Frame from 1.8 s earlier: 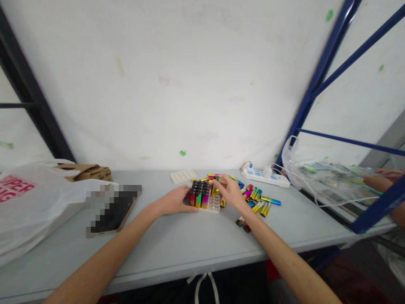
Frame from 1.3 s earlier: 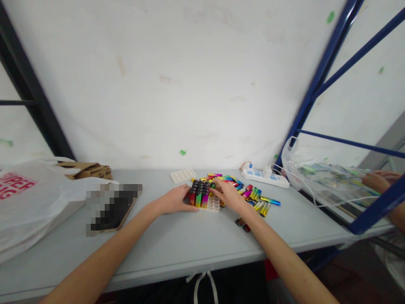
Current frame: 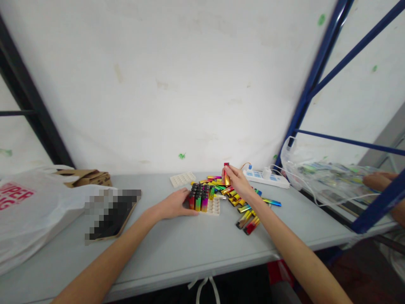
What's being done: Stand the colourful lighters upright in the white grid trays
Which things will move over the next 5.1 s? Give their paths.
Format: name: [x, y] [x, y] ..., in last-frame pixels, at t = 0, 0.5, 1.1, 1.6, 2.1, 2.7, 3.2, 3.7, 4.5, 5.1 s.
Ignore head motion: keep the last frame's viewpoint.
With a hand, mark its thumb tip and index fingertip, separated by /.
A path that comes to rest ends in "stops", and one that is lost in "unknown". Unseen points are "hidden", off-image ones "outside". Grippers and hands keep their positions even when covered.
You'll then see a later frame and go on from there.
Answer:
red and gold lighter: [227, 174] [226, 185] [225, 182] [212, 195] [212, 196] [212, 196] [212, 196] [212, 196] [212, 196] hidden
gold metallic lighter: hidden hidden hidden hidden hidden hidden [224, 187] [229, 182] [222, 190] [212, 198]
right hand: [225, 168]/[223, 176] [225, 174]/[227, 190] [227, 173]/[218, 183] [210, 190]/[213, 188] [209, 193]/[215, 192] [221, 188]/[221, 186] [221, 188]/[220, 187] [228, 172]/[224, 177] [220, 182]/[216, 189] [211, 196]/[210, 190]

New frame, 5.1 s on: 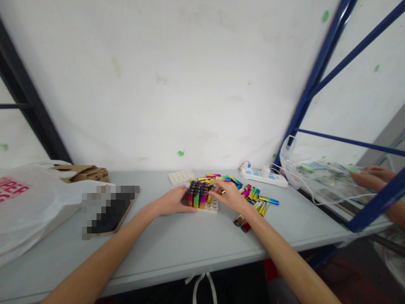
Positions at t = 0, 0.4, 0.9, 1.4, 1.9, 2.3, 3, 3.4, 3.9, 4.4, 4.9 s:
red and gold lighter: hidden hidden hidden [224, 178] [224, 180] [224, 183] [219, 189] [210, 198] stops
red and gold lighter: hidden hidden hidden hidden hidden hidden hidden hidden hidden [202, 178] [216, 165]
left hand: [196, 211]/[193, 197] [196, 210]/[195, 195] [194, 211]/[190, 197] [192, 211]/[188, 197] [197, 209]/[190, 198] [197, 209]/[191, 198] [197, 209]/[191, 198] [197, 209]/[192, 197] [197, 209]/[192, 198] [190, 211]/[185, 198] [193, 210]/[185, 199]
right hand: [209, 194]/[208, 188] [209, 193]/[209, 189] [223, 192]/[221, 190] [224, 175]/[218, 177] [223, 172]/[221, 181] [219, 178]/[224, 189] [215, 183]/[215, 187] [209, 194]/[210, 190] [214, 185]/[213, 182] [204, 180]/[202, 177] [216, 166]/[214, 165]

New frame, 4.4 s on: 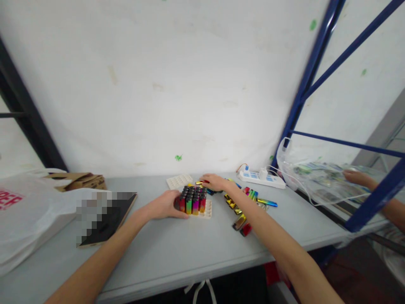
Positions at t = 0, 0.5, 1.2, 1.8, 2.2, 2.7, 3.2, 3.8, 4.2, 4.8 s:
red and gold lighter: [200, 182] [213, 169] [215, 180] [216, 184] [214, 189] [208, 200] [207, 204] stops
red and gold lighter: [246, 229] [246, 229] [246, 229] [246, 229] [246, 229] [246, 229] [246, 229] [242, 218] [219, 178] [221, 188]
left hand: [188, 217]/[183, 204] [191, 216]/[183, 204] [195, 214]/[187, 204] stops
right hand: [202, 184]/[200, 181] [214, 170]/[212, 169] [211, 174]/[214, 185] [214, 175]/[214, 190] [211, 185]/[211, 190] [204, 204]/[207, 196] [248, 226]/[241, 218] [245, 222]/[239, 216] [215, 181]/[214, 180] [219, 179]/[223, 190]

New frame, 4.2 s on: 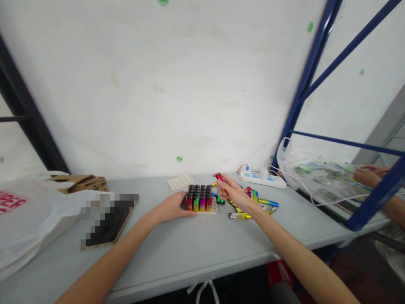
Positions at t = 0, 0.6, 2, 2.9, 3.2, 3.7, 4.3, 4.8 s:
red and gold lighter: [221, 179] [223, 189] [214, 193] stops
green and gold lighter: hidden hidden [223, 192] [225, 183] [222, 179] [226, 177] [224, 185] [223, 187]
right hand: [217, 182]/[216, 181] [221, 180]/[225, 191] [217, 195]/[215, 187] [223, 181]/[222, 175] [223, 178]/[222, 172] [221, 179]/[223, 186] [221, 176]/[223, 191] [222, 177]/[222, 192]

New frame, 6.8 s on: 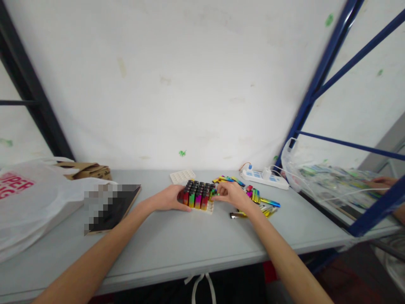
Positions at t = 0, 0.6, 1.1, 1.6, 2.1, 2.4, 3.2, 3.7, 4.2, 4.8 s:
white grid tray with lighters: [199, 198] [199, 198] [198, 198] [201, 197] [201, 197] [201, 197] [202, 197] [196, 198] [190, 199] [200, 196]
green and gold lighter: hidden [222, 191] [228, 175] [229, 177] [228, 182] [228, 182] [218, 194] stops
blue and gold lighter: hidden hidden hidden hidden hidden hidden hidden hidden [210, 186] [225, 176]
left hand: [192, 210]/[191, 195] [192, 210]/[190, 197] [191, 210]/[189, 196] [196, 208]/[190, 198] [196, 208]/[190, 198] [196, 208]/[191, 197] [196, 209]/[193, 196] [188, 210]/[184, 196] [182, 208]/[182, 196] [195, 207]/[187, 198]
right hand: [212, 197]/[219, 195] [218, 193]/[215, 188] [222, 177]/[222, 176] [227, 171]/[222, 180] [224, 173]/[226, 189] [224, 174]/[219, 180] [213, 192]/[213, 188] [221, 186]/[216, 182] [210, 188]/[206, 184] [223, 169]/[220, 172]

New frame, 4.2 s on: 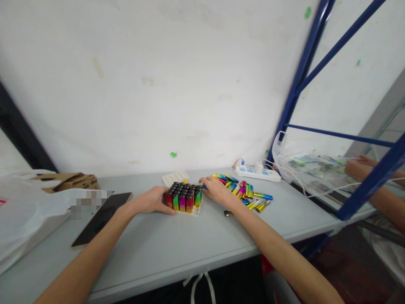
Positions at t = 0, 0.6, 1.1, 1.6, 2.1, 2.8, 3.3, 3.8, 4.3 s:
white grid tray with lighters: [184, 201] [194, 197] [193, 197] [193, 196] [193, 197] [193, 197] [189, 197] [187, 197] [198, 196]
blue and gold lighter: [203, 186] [216, 175] [215, 180] [213, 181] [206, 194] [206, 196] [200, 198] stops
blue and gold lighter: hidden hidden hidden hidden hidden hidden hidden [218, 176] [222, 168]
left hand: [174, 212]/[175, 199] [189, 209]/[180, 200] [188, 209]/[181, 199] [188, 209]/[182, 199] [188, 209]/[184, 198] [188, 209]/[183, 199] [182, 210]/[178, 198] [180, 210]/[176, 198] [194, 208]/[184, 201]
right hand: [203, 188]/[200, 184] [214, 168]/[211, 171] [214, 174]/[217, 185] [213, 174]/[208, 177] [206, 192]/[207, 188] [204, 195]/[206, 191] [213, 182]/[212, 178] [211, 179]/[215, 181] [221, 160]/[218, 162]

